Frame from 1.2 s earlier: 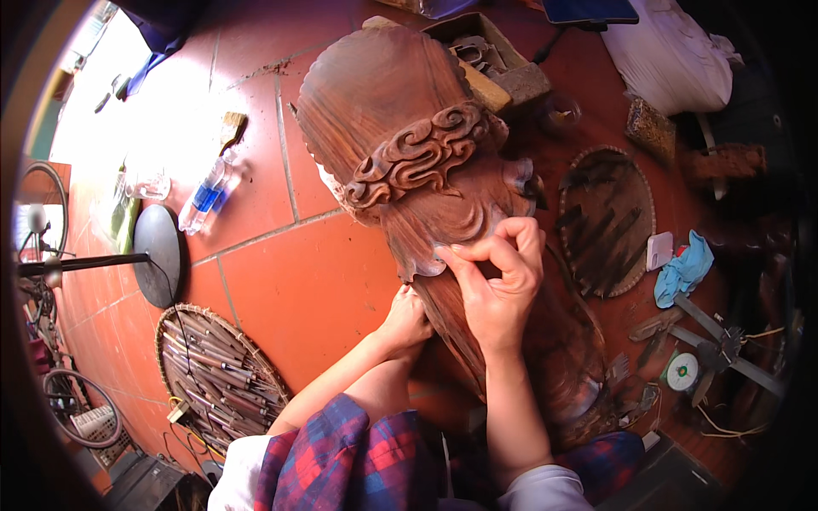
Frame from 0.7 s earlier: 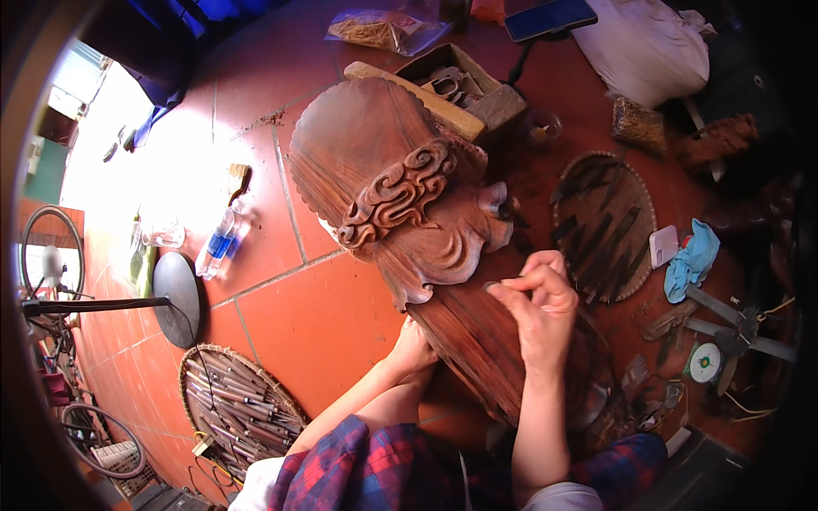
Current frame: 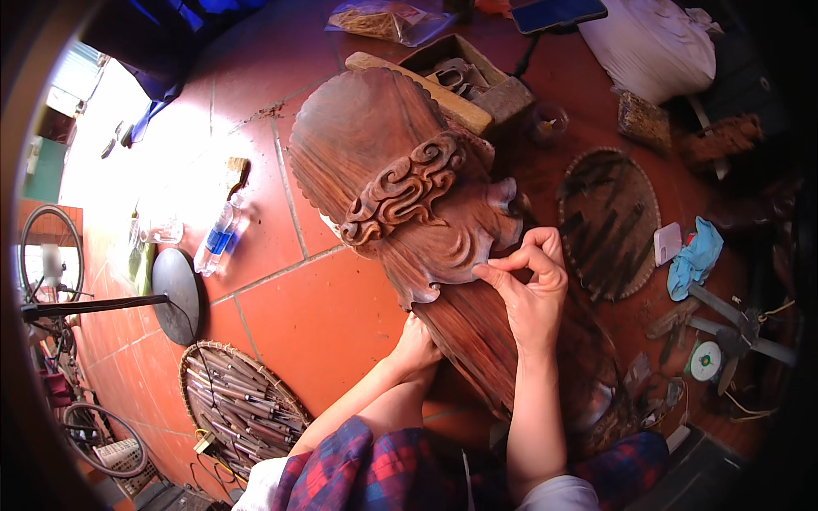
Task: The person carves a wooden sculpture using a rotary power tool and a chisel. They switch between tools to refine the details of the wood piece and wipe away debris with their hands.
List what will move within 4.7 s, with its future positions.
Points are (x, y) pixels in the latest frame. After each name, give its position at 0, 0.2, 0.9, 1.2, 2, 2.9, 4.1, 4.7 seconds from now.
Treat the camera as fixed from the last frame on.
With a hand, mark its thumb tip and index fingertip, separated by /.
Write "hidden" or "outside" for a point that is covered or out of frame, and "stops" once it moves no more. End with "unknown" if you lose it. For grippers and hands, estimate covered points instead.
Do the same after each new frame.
small grey-blue sandpaper piece: (478, 267) (488, 236) (509, 256) (487, 247) (491, 282) (498, 237) (491, 243) (516, 261)
left hand: (457, 338)/(457, 311) (453, 336)/(452, 310) (456, 334)/(456, 309) (454, 335)/(455, 311) (435, 313)/(443, 299) (453, 333)/(456, 310) (444, 349)/(445, 332) (451, 354)/(471, 323)
right hand: (475, 268)/(500, 267) (491, 234)/(509, 242) (515, 277)/(515, 256) (482, 268)/(487, 248) (480, 302)/(487, 284) (498, 263)/(497, 242) (497, 262)/(493, 246) (529, 281)/(516, 269)

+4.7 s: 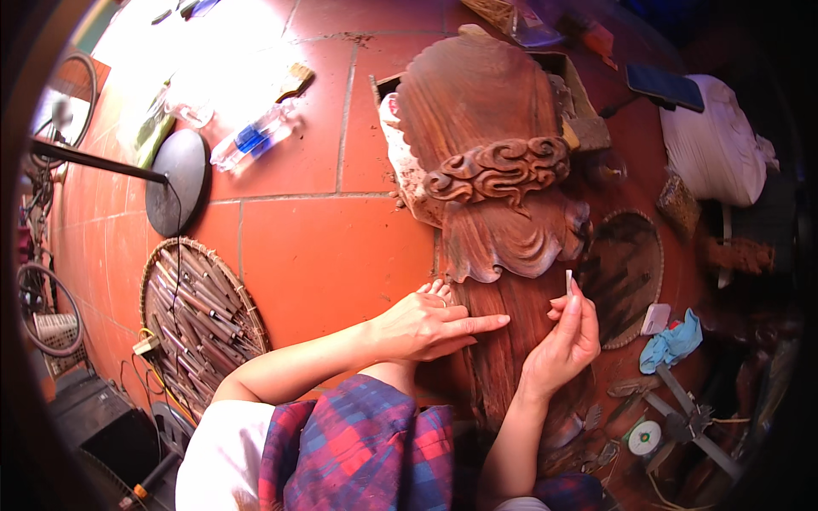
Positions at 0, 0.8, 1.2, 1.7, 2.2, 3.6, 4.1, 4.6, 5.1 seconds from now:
small grey-blue sandpaper piece: (569, 278) (502, 278) (513, 264) (547, 281) (614, 301) hidden hidden hidden hidden
dark flat metal scraper blade: hidden hidden hidden hidden hidden hidden hidden (660, 335) (653, 273)
left hand: (466, 341)/(507, 319) (468, 347)/(503, 330) (464, 345)/(500, 327) (461, 343)/(496, 326) (455, 340)/(489, 323) (447, 337)/(477, 320) (453, 342)/(488, 321) (468, 341)/(482, 324) (471, 343)/(475, 327)
right hand: (573, 301)/(565, 285) (513, 285)/(524, 296) (515, 271)/(530, 293) (545, 283)/(560, 302) (618, 304)/(624, 302) (622, 285)/(621, 293) (598, 306)/(602, 310) (683, 342)/(673, 313) (659, 262)/(645, 266)

